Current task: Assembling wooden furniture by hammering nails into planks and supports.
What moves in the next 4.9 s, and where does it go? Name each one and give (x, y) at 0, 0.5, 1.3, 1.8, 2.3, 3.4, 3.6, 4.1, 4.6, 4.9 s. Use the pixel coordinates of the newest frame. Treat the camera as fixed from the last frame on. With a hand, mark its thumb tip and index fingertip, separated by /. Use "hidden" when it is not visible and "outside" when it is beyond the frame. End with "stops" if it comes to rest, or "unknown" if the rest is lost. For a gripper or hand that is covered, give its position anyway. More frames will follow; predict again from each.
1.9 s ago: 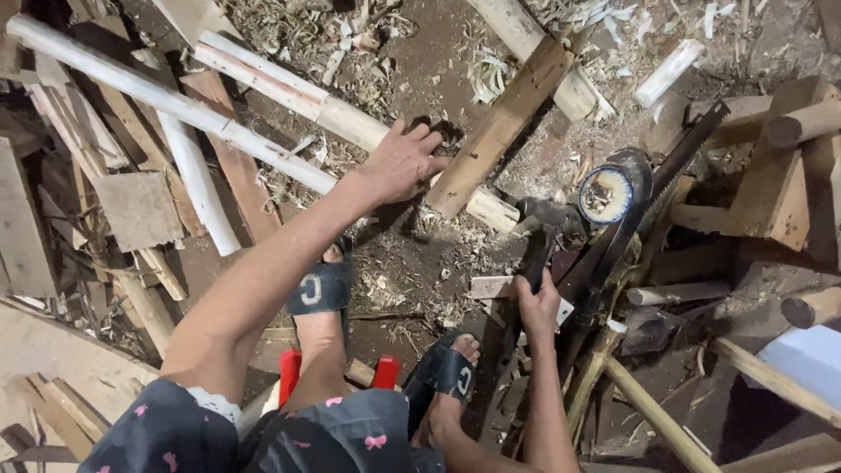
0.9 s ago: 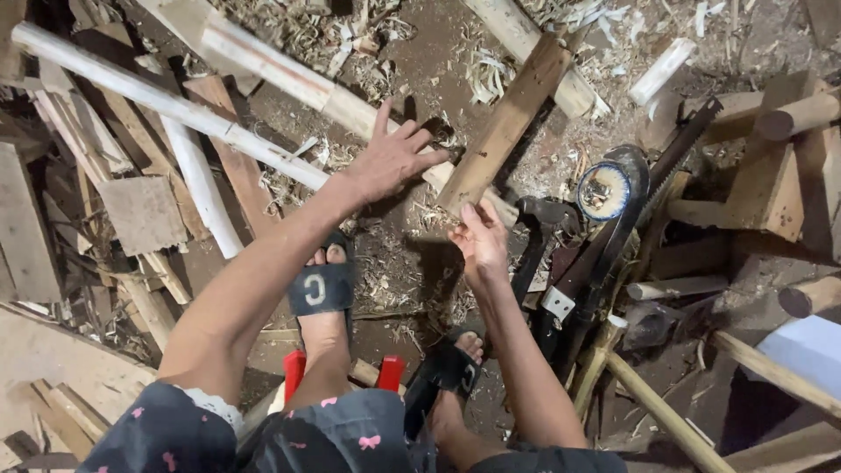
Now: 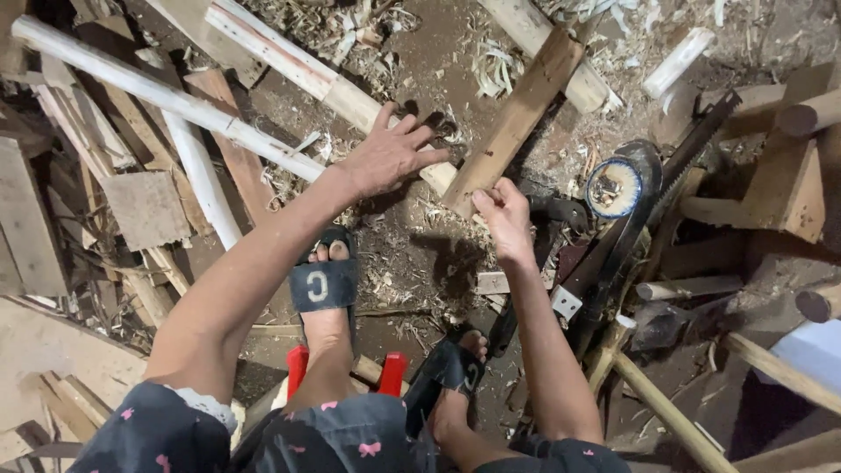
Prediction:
wooden frame with two legs and two slats: (823, 197) (823, 197) (823, 197) (823, 197) (823, 197) (502, 174) (481, 129) (470, 95) stops
pale notched pole with red streak: (352, 102) (349, 102) (351, 110) (346, 117) (350, 119) (307, 63) stops
left hand: (412, 161)/(440, 151) (417, 176)/(438, 153) (416, 162)/(442, 159) (414, 167)/(437, 158) (413, 184)/(443, 151) (327, 143)/(332, 133) (323, 103)/(336, 109) (327, 92)/(326, 93) (292, 91)/(290, 102) (295, 85)/(295, 87)
right hand: (478, 194)/(481, 185) (474, 189)/(478, 189) (553, 208)/(548, 199) (518, 212)/(514, 203) outside (572, 197)/(587, 171) (568, 122)/(588, 91) (563, 80)/(585, 40) (579, 92)/(577, 34) (569, 86)/(585, 33)

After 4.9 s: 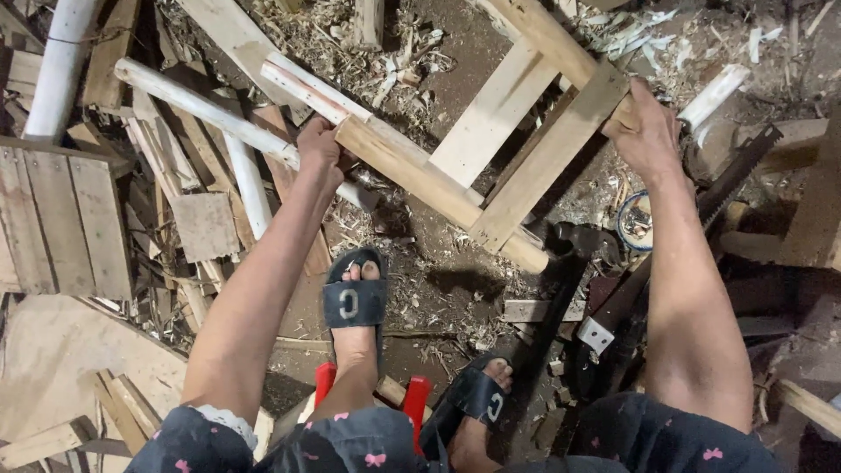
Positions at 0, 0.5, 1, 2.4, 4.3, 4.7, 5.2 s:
wooden frame with two legs and two slats: (506, 134) (507, 133) (513, 128) (528, 129) (693, 275) outside outside
pale notched pole with red streak: (355, 116) (355, 116) (355, 116) (355, 116) (381, 165) (387, 172) (391, 174)
brown wooden crosspiece: (528, 147) (528, 147) (528, 147) (528, 147) (528, 147) (553, 165) (558, 163)
left hand: (344, 122)/(344, 124) (337, 118)/(332, 124) (477, 189)/(534, 196) (485, 204)/(537, 202) (435, 239)/(459, 224) (498, 235)/(513, 209) (497, 235)/(512, 210)
right hand: (612, 128)/(631, 76) (617, 128)/(617, 81) (626, 130)/(631, 74) (499, 258)/(524, 228) (630, 357)/(651, 367) (837, 323)/outside (684, 350)/(710, 345)

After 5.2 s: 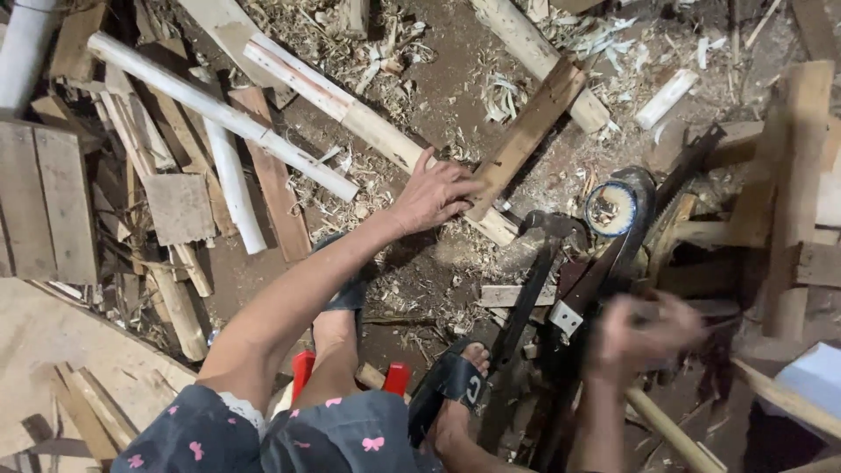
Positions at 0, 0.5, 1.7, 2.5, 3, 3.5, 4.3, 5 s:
claw hammer: (539, 269) (537, 267) (510, 256) (508, 251) (504, 248) (514, 249) (489, 243) (516, 250)
left hand: (473, 208)/(486, 187) (444, 209)/(463, 177) (449, 195)/(460, 177) (441, 194)/(459, 179) (446, 192)/(460, 182) (448, 191)/(464, 177) (446, 191)/(463, 175) (481, 205)/(467, 176)
right hand: (639, 304)/(660, 296) (525, 283)/(543, 279) (513, 284)/(525, 267) (514, 281)/(525, 265) (510, 278)/(522, 263) (527, 269)/(525, 277) (495, 260)/(505, 240) (525, 275)/(527, 253)

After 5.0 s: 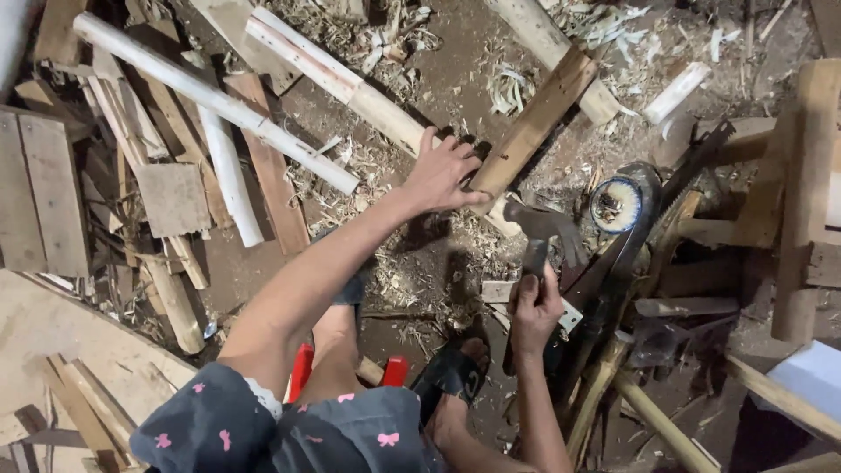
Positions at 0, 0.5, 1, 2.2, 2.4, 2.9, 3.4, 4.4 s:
claw hammer: (535, 256) (514, 237) (501, 242) (534, 262) (546, 275) (521, 268) (507, 248) (528, 316)
pale notched pole with red streak: (384, 114) (382, 110) (377, 120) (384, 123) (379, 121) (374, 115) (373, 101) (367, 118)
left hand: (486, 200)/(472, 170) (482, 180)/(477, 162) (479, 179)/(471, 162) (460, 211)/(470, 171) (441, 191)/(460, 168) (425, 180)/(448, 166) (430, 164)/(444, 162) (433, 151)/(397, 156)
right hand: (532, 274)/(534, 251) (523, 270)/(521, 265) (500, 263)/(510, 240) (531, 287)/(548, 263) (542, 297)/(556, 281) (516, 295)/(529, 270) (490, 278)/(491, 271) (586, 199)/(599, 189)

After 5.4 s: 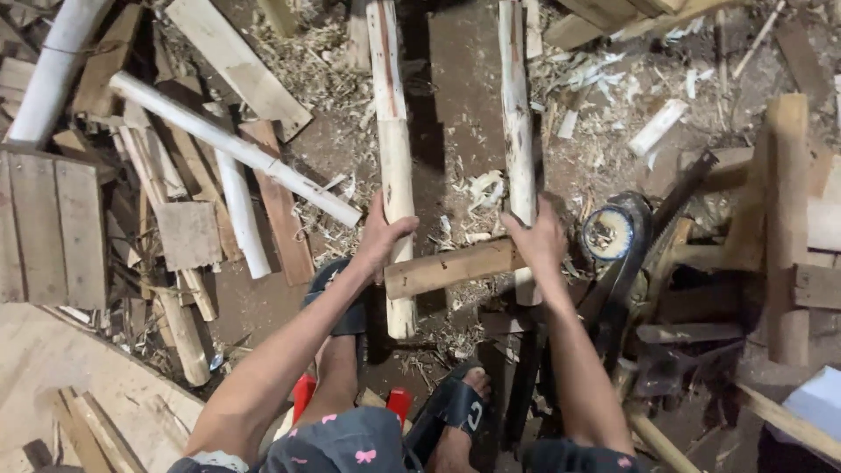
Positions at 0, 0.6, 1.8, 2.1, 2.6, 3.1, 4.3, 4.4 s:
wooden frame with two legs and two slats: (804, 230) (804, 230) (804, 230) (825, 230) (816, 239) (564, 220) (470, 207) (466, 208)
pale notched pole with red streak: (394, 164) (394, 144) (385, 56) stops
brown wooden crosspiece: (457, 267) (452, 238) (455, 245) stops
pale peeled pole with dark knots: (518, 145) (531, 139) (533, 119) stops
left hand: (418, 222)/(398, 191) (414, 178)/(389, 145) (310, 230)/(313, 214) (291, 235)/(294, 220) (208, 295)/(208, 282) (362, 300)/(362, 274) (399, 229)/(377, 189) (397, 228)/(377, 188)
right hand: (504, 220)/(533, 205) (511, 206)/(534, 199) (839, 432)/(813, 410) (791, 325)/(803, 328) (732, 321)/(731, 336) (472, 369)/(473, 360) (535, 270)/(539, 266) (527, 271)/(523, 284)

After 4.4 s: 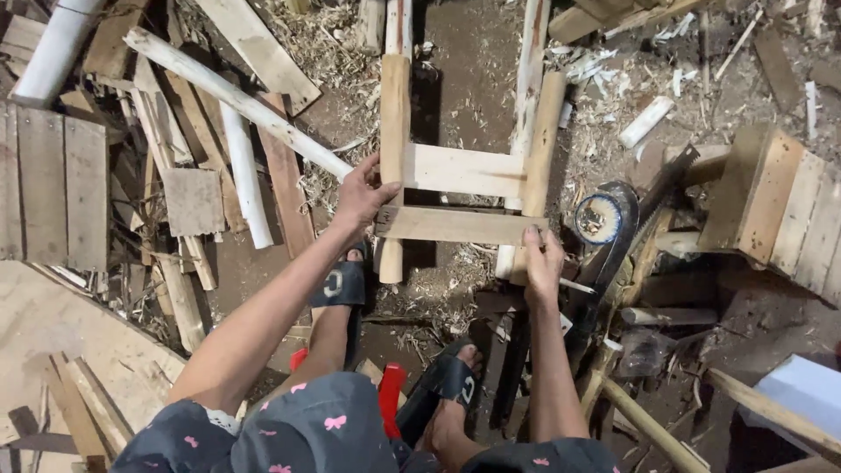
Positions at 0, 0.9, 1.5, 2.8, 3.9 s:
flat pale plank: (260, 47) (260, 47) (245, 27) (331, 131) (649, 192)
left hand: (403, 186)/(384, 150) (383, 165)/(383, 184) (280, 67)/(232, 54) (297, 177)/(299, 168) (399, 131)/(372, 116)
right hand: (522, 225)/(519, 241) (520, 225)/(522, 229) (523, 225)/(518, 221) (520, 221)/(523, 226) (683, 239)/(679, 231)

